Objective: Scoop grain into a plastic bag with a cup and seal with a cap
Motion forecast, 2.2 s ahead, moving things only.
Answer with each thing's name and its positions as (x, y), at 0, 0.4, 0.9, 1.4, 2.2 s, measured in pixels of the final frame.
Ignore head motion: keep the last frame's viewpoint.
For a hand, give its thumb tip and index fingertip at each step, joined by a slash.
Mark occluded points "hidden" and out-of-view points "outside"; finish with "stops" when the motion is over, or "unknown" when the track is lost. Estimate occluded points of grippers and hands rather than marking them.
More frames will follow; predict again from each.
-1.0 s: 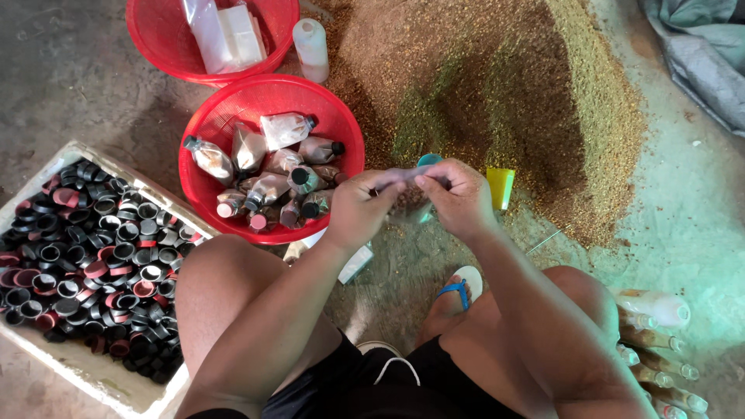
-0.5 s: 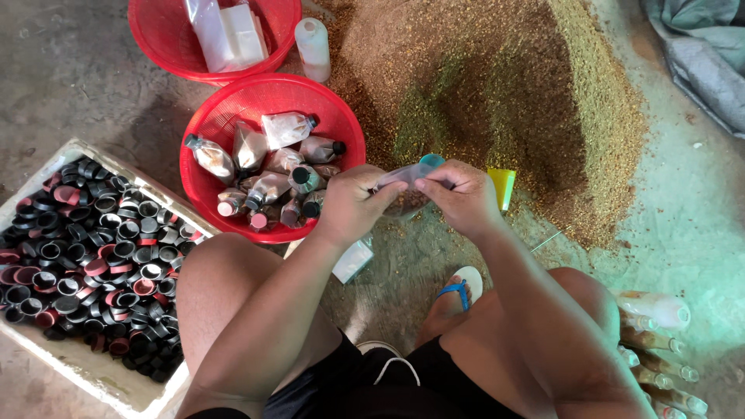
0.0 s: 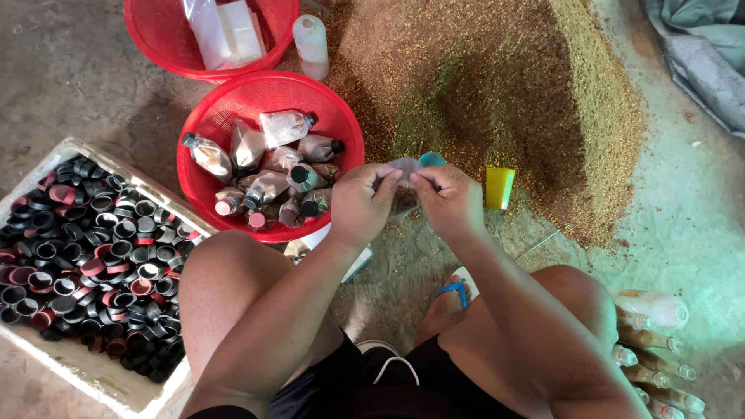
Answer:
left hand: (400, 172)/(399, 171) (402, 171)/(397, 164) (398, 175)/(397, 169) (398, 174)/(406, 180) (411, 203)/(407, 160)
right hand: (420, 170)/(413, 184) (405, 166)/(413, 175) (401, 184)/(405, 180) (406, 175)/(406, 180) (411, 182)/(407, 176)

